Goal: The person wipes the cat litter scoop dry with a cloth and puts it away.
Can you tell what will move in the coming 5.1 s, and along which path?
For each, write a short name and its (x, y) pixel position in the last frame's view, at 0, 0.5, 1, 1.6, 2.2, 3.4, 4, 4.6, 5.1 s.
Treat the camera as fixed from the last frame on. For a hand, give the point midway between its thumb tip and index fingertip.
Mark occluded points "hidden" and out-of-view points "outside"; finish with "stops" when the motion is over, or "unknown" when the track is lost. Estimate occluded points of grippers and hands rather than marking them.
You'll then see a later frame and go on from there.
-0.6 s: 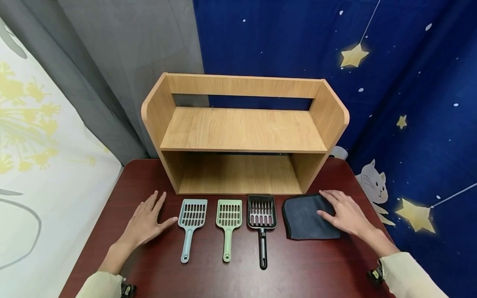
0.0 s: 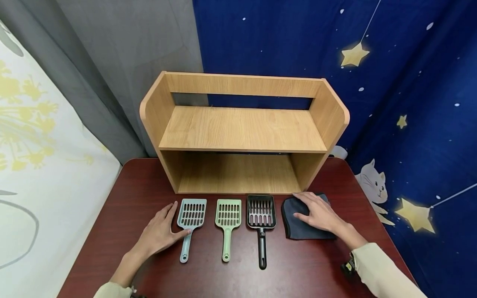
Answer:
light blue litter scoop: (191, 221) (191, 221) (191, 221) (192, 220) (192, 218) (201, 205) (225, 205) (245, 206) (252, 210)
dark grey folded cloth: (309, 218) (308, 217) (308, 218) (312, 218) (310, 215) (299, 202) (291, 193) (268, 186) (255, 188)
left hand: (178, 217) (182, 224) (181, 225) (179, 227) (176, 227) (186, 213) (209, 210) (228, 208) (236, 210)
right hand: (290, 205) (285, 205) (284, 206) (291, 201) (301, 192) (300, 188) (289, 179) (266, 177) (254, 184)

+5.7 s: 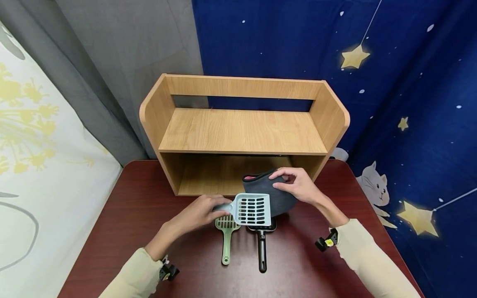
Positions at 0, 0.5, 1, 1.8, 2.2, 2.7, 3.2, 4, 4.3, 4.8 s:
light blue litter scoop: (244, 209) (249, 212) (239, 209) (237, 203) (239, 202) (239, 201) stops
dark grey folded cloth: (271, 191) (254, 189) (271, 196) (272, 202) (265, 207) (263, 207) (267, 207) (266, 205) (271, 203) (278, 196)
left hand: (227, 210) (232, 211) (223, 210) (222, 205) (228, 203) (230, 201) (228, 202) (226, 201) stops
right hand: (267, 183) (253, 186) (264, 185) (257, 184) (241, 192) (241, 192) (245, 191) (254, 186) (262, 183) (277, 178)

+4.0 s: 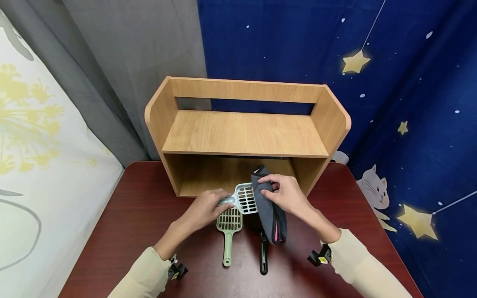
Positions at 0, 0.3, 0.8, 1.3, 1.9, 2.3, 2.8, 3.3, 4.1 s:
light blue litter scoop: (241, 199) (240, 200) (241, 198) (251, 200) (242, 198) (251, 200) (247, 198) (237, 193) (241, 186)
dark grey folded cloth: (268, 206) (273, 205) (280, 197) (265, 198) (276, 200) (268, 202) (270, 204) (278, 201) (263, 207)
right hand: (256, 188) (264, 184) (279, 179) (269, 179) (279, 180) (270, 182) (271, 183) (285, 184) (258, 199)

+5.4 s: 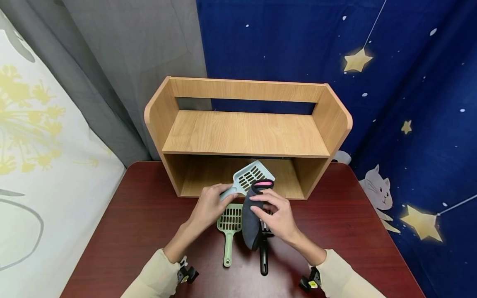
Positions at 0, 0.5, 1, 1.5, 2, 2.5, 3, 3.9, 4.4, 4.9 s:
light blue litter scoop: (245, 181) (239, 188) (237, 181) (226, 152) (218, 135) (209, 123) (207, 123) (210, 125) stops
dark grey folded cloth: (253, 214) (266, 206) (278, 207) (289, 209) (304, 200) (311, 202) (314, 206) stops
left hand: (232, 191) (226, 197) (219, 191) (209, 162) (202, 144) (195, 130) (195, 129) (204, 129) (193, 128) (182, 153)
right hand: (248, 204) (267, 194) (283, 196) (294, 196) (309, 187) (316, 190) (319, 194) (316, 198) stops

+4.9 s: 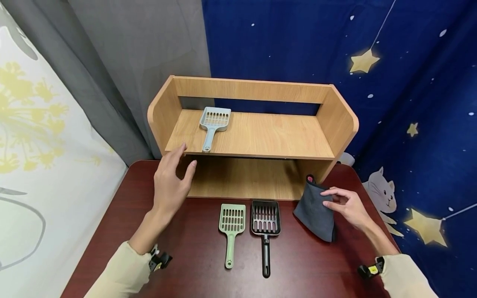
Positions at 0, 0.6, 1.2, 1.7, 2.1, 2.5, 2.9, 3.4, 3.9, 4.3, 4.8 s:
light green litter scoop: (232, 226) (232, 226) (232, 226) (234, 225) (230, 223) (227, 222) (228, 219) (243, 219) (256, 217) stops
dark grey folded cloth: (316, 211) (313, 211) (306, 212) (295, 209) (287, 206) (282, 202) (278, 198) (276, 195) (262, 194) (267, 191) (269, 192)
left hand: (185, 154) (200, 195) (223, 226) (223, 227) (216, 228) (212, 229) (213, 225) (227, 221) (239, 217) (238, 213) (238, 213)
right hand: (319, 200) (318, 202) (309, 204) (299, 201) (291, 198) (287, 191) (284, 188) (275, 186) (259, 188) (263, 185) (265, 183)

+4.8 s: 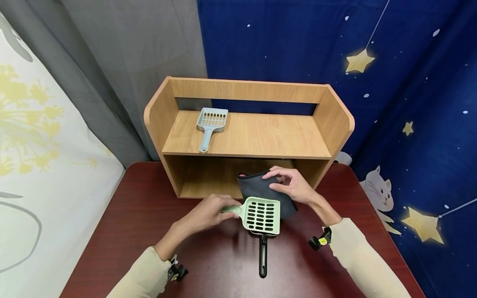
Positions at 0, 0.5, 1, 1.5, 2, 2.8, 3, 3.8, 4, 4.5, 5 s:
light green litter scoop: (253, 214) (253, 212) (241, 202) (248, 203) (249, 203) (250, 201) (250, 200) (248, 197) (248, 197) (251, 200) (258, 202)
dark grey folded cloth: (267, 192) (266, 192) (285, 195) (279, 206) (268, 212) (270, 211) (269, 210) (284, 205) (287, 200) (286, 196) (272, 198)
left hand: (236, 213) (237, 212) (225, 205) (235, 204) (241, 203) (242, 200) (242, 200) (233, 200) (231, 201) (234, 203) (241, 204)
right hand: (262, 183) (263, 184) (281, 179) (263, 183) (248, 191) (249, 189) (249, 189) (275, 183) (280, 181) (285, 178) (273, 179)

